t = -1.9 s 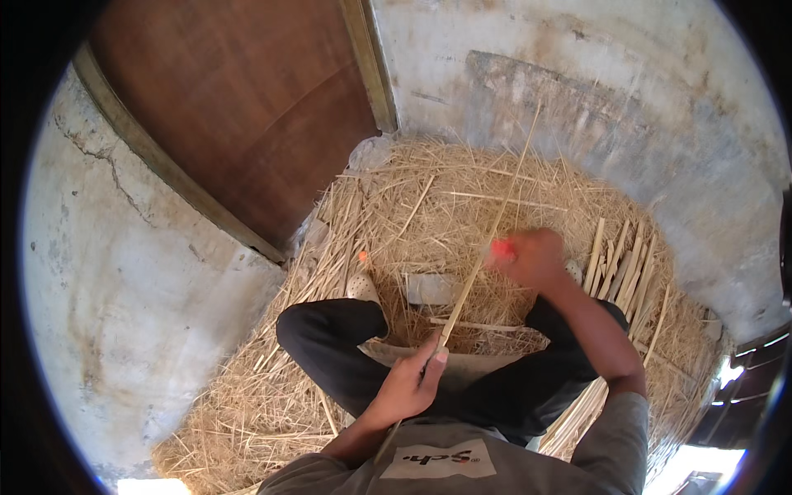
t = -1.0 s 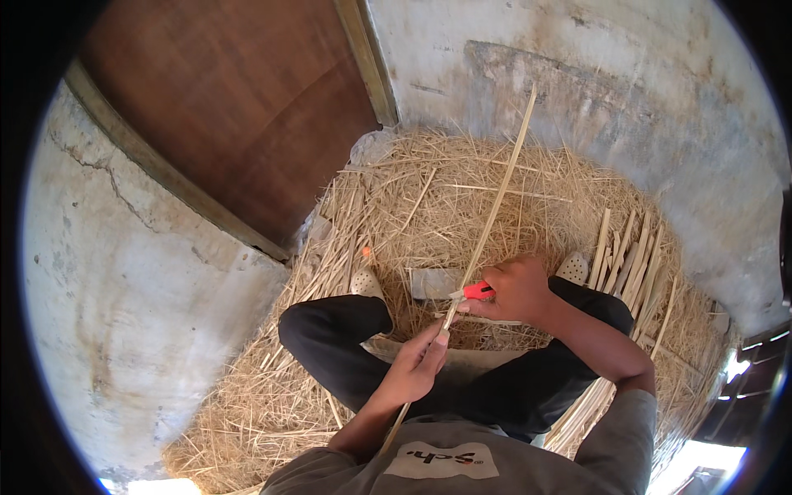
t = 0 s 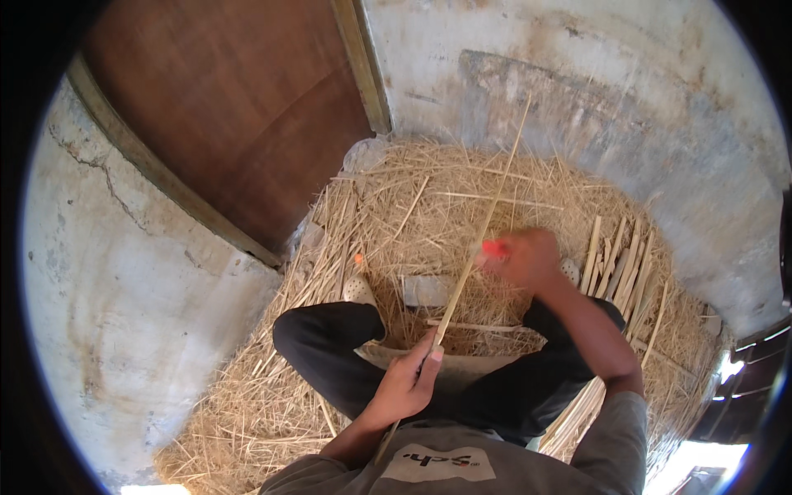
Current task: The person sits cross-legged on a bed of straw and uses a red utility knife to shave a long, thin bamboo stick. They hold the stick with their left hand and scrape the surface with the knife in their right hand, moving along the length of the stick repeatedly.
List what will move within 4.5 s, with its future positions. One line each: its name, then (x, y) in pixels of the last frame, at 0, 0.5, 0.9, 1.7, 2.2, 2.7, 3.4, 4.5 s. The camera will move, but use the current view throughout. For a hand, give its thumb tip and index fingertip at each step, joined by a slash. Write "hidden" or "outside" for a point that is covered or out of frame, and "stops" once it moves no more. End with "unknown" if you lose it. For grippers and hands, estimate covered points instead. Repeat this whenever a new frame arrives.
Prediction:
long thin bamboo strip: (460, 285) (459, 307) (463, 346) (445, 284) (441, 282) (445, 291) (441, 293) (451, 322)
red utility knife: (495, 249) (535, 197) (600, 176) (465, 301) (465, 292) (480, 267) (465, 301) (544, 196)
left hand: (439, 353)/(438, 326) (426, 378)/(425, 352) (406, 413)/(417, 393) (432, 325)/(447, 343) (432, 333)/(442, 344) (429, 351)/(436, 362) (425, 324)/(439, 344) (410, 370)/(408, 394)
right hand: (479, 256)/(513, 247) (516, 201)/(540, 205) (587, 166)/(599, 191) (451, 322)/(483, 297) (449, 308)/(485, 286) (463, 281)/(497, 268) (449, 318)/(483, 296) (523, 196)/(545, 204)

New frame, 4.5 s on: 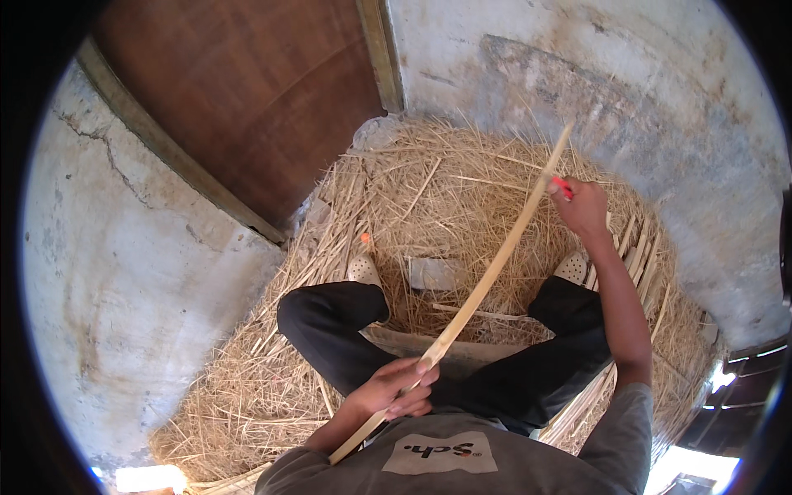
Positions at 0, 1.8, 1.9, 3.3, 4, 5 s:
long thin bamboo strip: (468, 309) (470, 281) (469, 281) (475, 313) (468, 277) (472, 283)
red utility knife: (563, 187) (512, 245) (501, 262) (589, 170) (508, 249) (530, 211)
left hand: (424, 359)/(421, 383) (444, 322)/(444, 341) (443, 319)/(444, 338) (414, 374)/(412, 396) (450, 311)/(460, 334) (441, 339)/(441, 363)
right hand: (542, 185)/(562, 196) (490, 262)/(524, 257) (483, 275)/(518, 267) (571, 157)/(582, 177) (483, 276)/(514, 267) (514, 212)/(539, 215)

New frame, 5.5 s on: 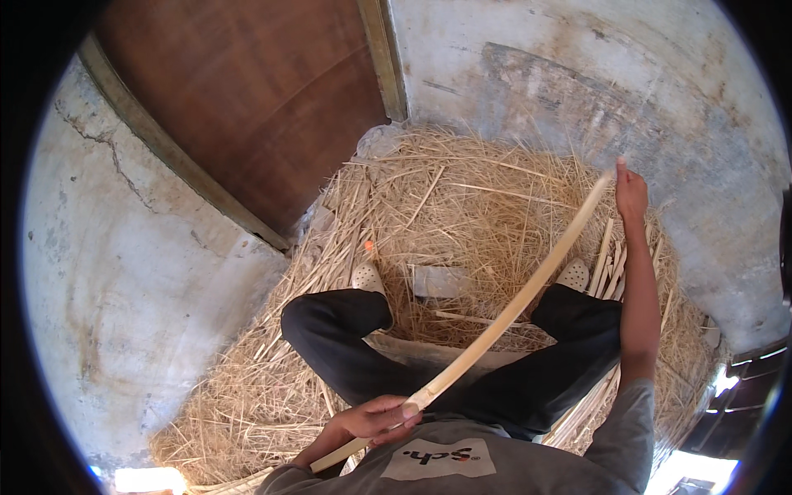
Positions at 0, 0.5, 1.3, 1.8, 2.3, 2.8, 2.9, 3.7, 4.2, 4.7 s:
long thin bamboo strip: (479, 346) (461, 274) (470, 283) (478, 296) (466, 305) (470, 281) (470, 283) (475, 281) (482, 296) (487, 330)
red utility knife: (625, 174) (485, 287) (510, 249) (541, 205) (570, 214) (491, 292) (505, 261) (505, 272) (539, 223) (610, 183)
left hand: (411, 401)/(409, 421) (450, 323)/(454, 342) (449, 344)/(453, 362) (447, 368)/(446, 385) (440, 370)/(447, 360) (466, 343)/(455, 298) (465, 345)/(453, 300) (457, 359)/(450, 315) (459, 377)/(455, 331) (432, 409)/(436, 365)
right hand: (611, 159)/(615, 187) (470, 299)/(504, 282) (489, 262)/(522, 255) (525, 206)/(547, 207) (551, 212)/(562, 225) (477, 305)/(510, 287) (485, 285)/(519, 269) (491, 278)/(523, 264) (521, 224)/(551, 227) (587, 173)/(593, 191)

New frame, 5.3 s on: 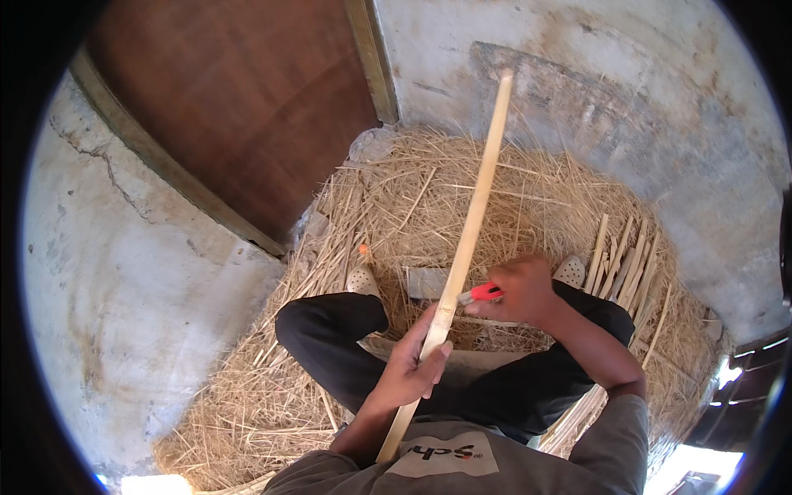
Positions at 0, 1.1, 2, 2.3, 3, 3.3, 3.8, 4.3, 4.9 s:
long thin bamboo strip: (455, 280) (465, 312) (444, 278) (458, 275) (461, 277) (490, 276) (469, 270) (471, 283) (462, 274)
red utility knife: (485, 292) (542, 208) (487, 283) (502, 257) (495, 244) (474, 283) (506, 246) (517, 219) (503, 240)
left hand: (448, 348)/(440, 303) (425, 395)/(437, 352) (444, 339)/(434, 294) (456, 334)/(445, 292) (455, 346)/(447, 299) (458, 344)/(455, 293) (461, 334)/(453, 288) (456, 346)/(449, 300) (448, 350)/(438, 302)
right hand: (471, 301)/(508, 286) (522, 211)/(548, 214) (480, 287)/(504, 274) (479, 280)/(512, 268) (482, 247)/(518, 241) (480, 271)/(500, 260) (478, 271)/(520, 258) (488, 245)/(522, 239) (482, 261)/(519, 244)

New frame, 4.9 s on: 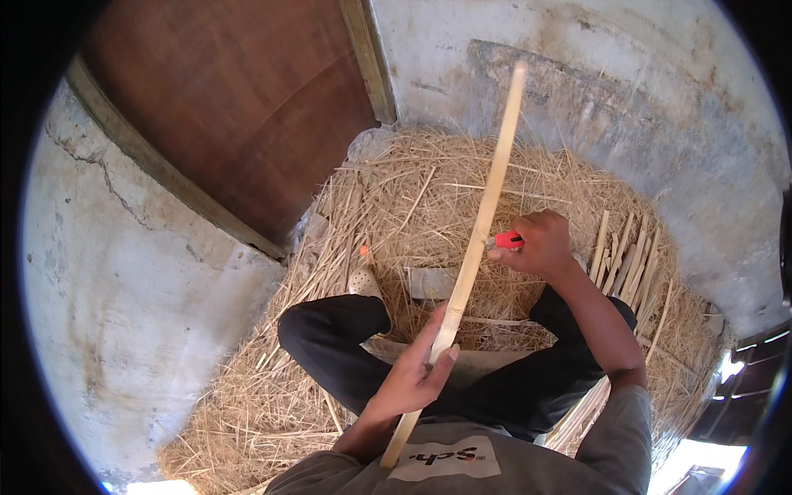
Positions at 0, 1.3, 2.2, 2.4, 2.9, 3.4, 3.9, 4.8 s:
long thin bamboo strip: (467, 276) (464, 289) (469, 320) (481, 345) (462, 287) (471, 285) (465, 282) (472, 287)
red utility knife: (507, 240) (513, 251) (563, 188) (613, 163) (518, 246) (483, 288) (495, 261) (517, 236)
left hand: (454, 352)/(443, 305) (434, 371)/(434, 326) (421, 413)/(425, 371) (415, 433)/(426, 394) (451, 344)/(447, 306) (462, 340)/(460, 305) (451, 340)/(451, 304) (442, 365)/(451, 323)
right hand: (486, 262)/(523, 244) (496, 259)/(528, 251) (546, 187)/(564, 190) (599, 151)/(604, 170) (502, 259)/(530, 252) (473, 296)/(507, 280) (477, 278)/(513, 264) (500, 244)/(529, 244)

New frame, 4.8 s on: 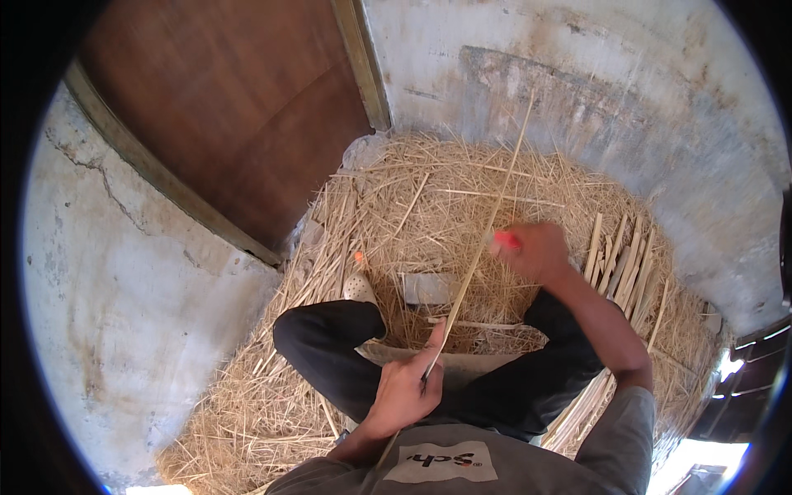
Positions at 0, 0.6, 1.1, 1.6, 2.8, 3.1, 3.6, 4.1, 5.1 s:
long thin bamboo strip: (463, 290) (468, 310) (484, 355) (465, 293) (467, 293) (478, 303) (473, 322) (438, 312) (450, 290)
red utility knife: (507, 240) (547, 206) (620, 178) (481, 288) (504, 249) (539, 206) (568, 186) (558, 225) (478, 278)
left hand: (433, 367)/(441, 325) (416, 394)/(428, 350) (401, 424)/(415, 395) (449, 344)/(452, 313) (449, 359)/(449, 317) (447, 381)/(448, 341) (419, 406)/(429, 370) (417, 383)/(418, 349) (444, 342)/(439, 311)
right hand: (490, 248)/(520, 248) (528, 206)/(554, 215) (603, 166)/(609, 191) (466, 307)/(499, 289) (485, 265)/(514, 255) (517, 215)/(545, 220) (550, 181)/(567, 194) (542, 222)/(555, 237) (463, 288)/(499, 274)

